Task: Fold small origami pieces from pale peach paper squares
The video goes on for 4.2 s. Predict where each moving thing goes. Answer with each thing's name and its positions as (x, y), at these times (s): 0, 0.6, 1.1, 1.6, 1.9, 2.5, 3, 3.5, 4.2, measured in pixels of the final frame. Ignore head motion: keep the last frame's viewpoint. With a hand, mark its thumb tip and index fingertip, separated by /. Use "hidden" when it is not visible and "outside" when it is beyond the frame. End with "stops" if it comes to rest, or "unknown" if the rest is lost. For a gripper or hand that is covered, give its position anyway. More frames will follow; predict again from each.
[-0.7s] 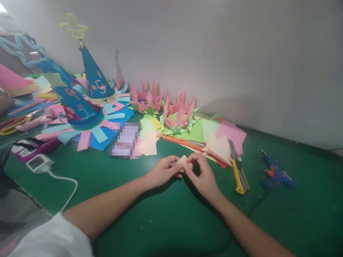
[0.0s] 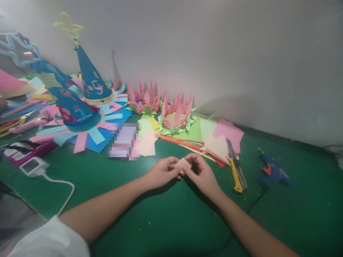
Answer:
left hand: (188, 169)/(184, 168) (187, 170)/(183, 168) (185, 166)/(183, 159) (185, 168)/(180, 165) (185, 167)/(179, 163) (182, 164)/(181, 162) (182, 161)/(179, 154) (181, 163)/(182, 159) (183, 169)/(183, 160)

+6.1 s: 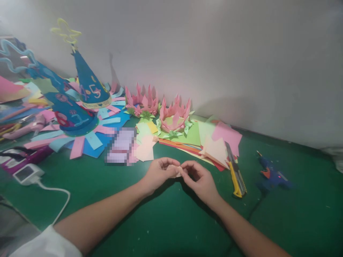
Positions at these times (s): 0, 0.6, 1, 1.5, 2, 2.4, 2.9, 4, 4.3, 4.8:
left hand: (183, 169)/(178, 165) (181, 168)/(177, 161) (181, 170)/(174, 155) (178, 162)/(171, 158) (178, 165)/(174, 156) (179, 164)/(173, 157) (184, 171)/(176, 157) (181, 165)/(177, 158) (181, 164)/(175, 157) (180, 167)/(174, 158)
right hand: (181, 171)/(181, 169) (183, 171)/(180, 164) (182, 170)/(180, 164) (183, 170)/(180, 172) (181, 171)/(181, 169) (181, 173)/(179, 167) (181, 170)/(180, 170) (186, 166)/(185, 159) (185, 167)/(185, 161) (183, 169)/(187, 169)

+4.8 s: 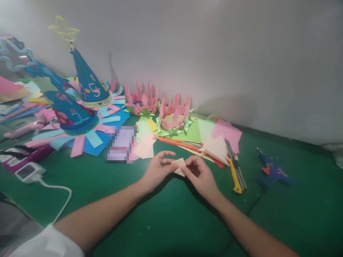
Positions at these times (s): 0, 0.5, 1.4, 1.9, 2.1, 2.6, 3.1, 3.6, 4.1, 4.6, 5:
left hand: (180, 164)/(174, 156) (181, 165)/(176, 155) (183, 164)/(182, 168) (182, 162)/(177, 169) (182, 161)/(177, 169) (181, 161)/(178, 169) (181, 162)/(179, 169) (181, 162)/(179, 170) (182, 166)/(181, 173) (184, 169)/(181, 171) (179, 165)/(181, 169)
right hand: (183, 166)/(187, 166) (183, 167)/(187, 168) (185, 168)/(181, 168) (182, 173)/(175, 171) (180, 172)/(176, 172) (180, 171)/(177, 172) (181, 170)/(178, 171) (182, 168)/(181, 171) (182, 169)/(183, 172) (182, 168)/(185, 164) (182, 169)/(185, 169)

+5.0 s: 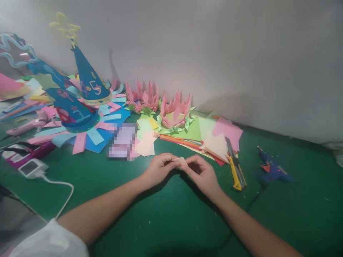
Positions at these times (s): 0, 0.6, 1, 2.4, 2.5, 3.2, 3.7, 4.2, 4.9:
small folded peach origami paper: (180, 163) (179, 163) (179, 163) (181, 162) (181, 162) (179, 166) (179, 167) (179, 165) (179, 171)
left hand: (179, 162)/(181, 166) (180, 164)/(172, 157) (179, 164)/(171, 159) (182, 162)/(179, 161) (183, 163)/(180, 162) (177, 163)/(175, 164) (180, 164)/(175, 166) (180, 165)/(176, 163) (183, 166)/(177, 166)
right hand: (182, 166)/(185, 166) (183, 168)/(185, 167) (184, 171)/(184, 169) (180, 168)/(183, 165) (180, 169)/(184, 165) (184, 164)/(182, 162) (184, 164)/(182, 158) (183, 164)/(183, 167) (181, 165)/(184, 169)

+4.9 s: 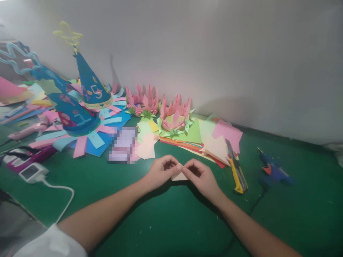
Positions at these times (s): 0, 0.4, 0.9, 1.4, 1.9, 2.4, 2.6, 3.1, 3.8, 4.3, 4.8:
small folded peach origami paper: (180, 174) (177, 178) (179, 163) (178, 162) (178, 165) (177, 169) (178, 168) (178, 167) (179, 168) (181, 173) (179, 172)
left hand: (183, 168)/(177, 169) (179, 166)/(175, 170) (181, 163)/(177, 162) (178, 161)/(178, 160) (177, 165)/(179, 163) (173, 166)/(177, 165) (177, 168)/(181, 163) (177, 168)/(182, 163) (179, 169)/(183, 166) (181, 174)/(179, 158) (182, 175)/(176, 156)
right hand: (182, 168)/(184, 172) (180, 171)/(184, 176) (186, 166)/(183, 166) (183, 171)/(179, 166) (182, 171)/(179, 171) (180, 177)/(177, 172) (179, 175)/(178, 172) (181, 168)/(182, 171) (181, 168)/(185, 173) (182, 170)/(191, 169) (182, 171)/(189, 169)

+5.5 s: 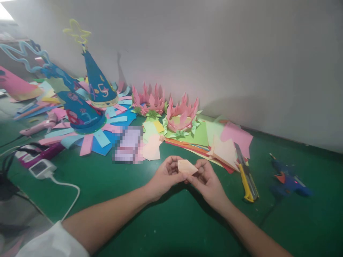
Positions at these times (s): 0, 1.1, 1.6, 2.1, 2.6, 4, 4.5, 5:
small folded peach origami paper: (186, 168) (182, 171) (183, 176) stops
left hand: (190, 175)/(182, 162) (185, 167)/(179, 163) (186, 172)/(185, 171) (185, 170)/(177, 162) (187, 174)/(177, 162) (186, 178)/(181, 164) (190, 177)/(179, 163) (187, 173)/(177, 161)
right hand: (188, 175)/(197, 170) (191, 172)/(187, 170) (187, 173)/(188, 173) (185, 172)/(190, 172) (186, 173)/(190, 167) (186, 173)/(188, 178) (188, 174)/(186, 176) (190, 175)/(186, 176)

